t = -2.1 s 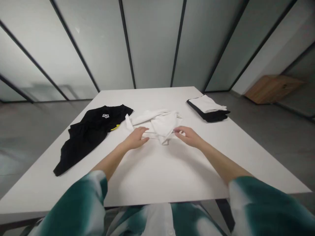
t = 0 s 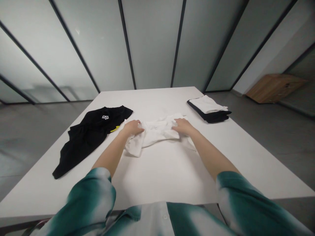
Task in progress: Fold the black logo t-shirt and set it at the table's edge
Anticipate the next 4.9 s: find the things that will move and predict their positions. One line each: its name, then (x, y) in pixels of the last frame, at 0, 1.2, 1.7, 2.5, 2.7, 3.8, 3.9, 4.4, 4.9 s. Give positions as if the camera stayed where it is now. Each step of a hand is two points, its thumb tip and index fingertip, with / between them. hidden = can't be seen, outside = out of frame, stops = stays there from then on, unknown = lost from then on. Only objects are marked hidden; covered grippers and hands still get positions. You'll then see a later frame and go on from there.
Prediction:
cream white t-shirt: (157, 132) hidden (98, 133) (95, 134) stops
white t-shirt: (208, 104) (208, 104) (208, 104) (206, 103) (206, 103) (152, 130) (150, 128) (154, 131) (152, 127)
right hand: (173, 127)/(173, 123) (188, 124)/(188, 127) (184, 127)/(184, 128) (203, 112)/(205, 109) (205, 108)/(206, 107) (159, 136)/(158, 137) (162, 132)/(162, 135) (184, 117)/(183, 117) (167, 134)/(165, 130)

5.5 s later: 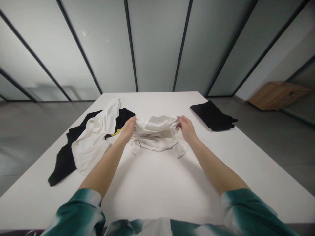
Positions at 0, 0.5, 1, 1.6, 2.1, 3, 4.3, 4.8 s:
white t-shirt: (157, 133) (95, 128) (103, 128) (114, 120) (95, 130) stops
plain black t-shirt: (213, 115) (213, 115) (213, 115) (213, 115) (213, 115) (194, 108) (156, 128) (157, 128)
left hand: (137, 119)/(137, 125) (77, 106)/(75, 108) (101, 85)/(97, 81) (111, 131)/(112, 125) unknown
right hand: (176, 119)/(176, 125) (191, 122)/(188, 125) (188, 130)/(186, 133) (185, 133)/(185, 135) (186, 132)/(185, 133) (203, 100)/(199, 99) (195, 120)/(193, 121) (167, 136)/(168, 136)

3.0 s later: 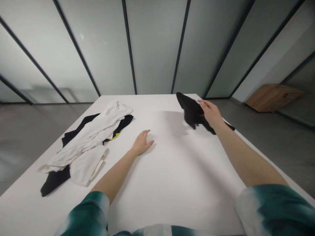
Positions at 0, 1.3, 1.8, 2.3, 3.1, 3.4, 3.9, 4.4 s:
plain black t-shirt: (193, 111) (156, 131) (156, 131) (156, 131) (155, 124) (155, 127) hidden hidden
left hand: (153, 141)/(151, 131) (122, 126)/(119, 125) (145, 137)/(144, 137) unknown
right hand: (202, 103)/(199, 102) (194, 123)/(192, 124) (166, 140)/(168, 139) (182, 126)/(182, 129) (176, 110)/(177, 112) (161, 107)/(156, 103) (194, 128)/(193, 130) (193, 130)/(191, 132)

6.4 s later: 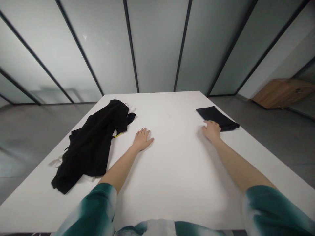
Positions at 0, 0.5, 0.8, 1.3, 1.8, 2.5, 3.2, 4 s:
black t-shirt with large logo: (218, 118) (176, 120) (152, 126) (158, 133) (164, 131) (159, 135) (165, 122) (162, 110)
left hand: (153, 139)/(150, 132) (153, 139)/(148, 128) (152, 135)/(151, 133) (147, 127)/(147, 126) (157, 134)/(159, 135) (142, 123)/(143, 128) (143, 105)/(146, 106) (129, 99)/(127, 98)
right hand: (203, 127)/(203, 123) (183, 131)/(179, 128) (172, 133)/(170, 132) (169, 135)/(168, 134) (174, 128)/(177, 137) (177, 127)/(174, 129) (180, 99)/(179, 100) (205, 86)/(200, 85)

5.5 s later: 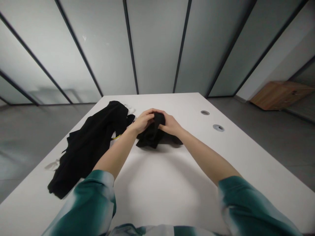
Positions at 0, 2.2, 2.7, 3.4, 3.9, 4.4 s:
black t-shirt with large logo: (156, 132) (114, 127) (109, 126) (99, 131) stops
left hand: (154, 113)/(158, 112) (117, 117)/(111, 111) (101, 133)/(97, 130) (133, 125)/(130, 117) (146, 135)/(147, 129) (149, 135)/(148, 128)
right hand: (158, 124)/(155, 112) (188, 132)/(187, 133) (188, 133)/(186, 134) (188, 130)/(186, 131) (180, 131)/(178, 129) (178, 132)/(175, 129)

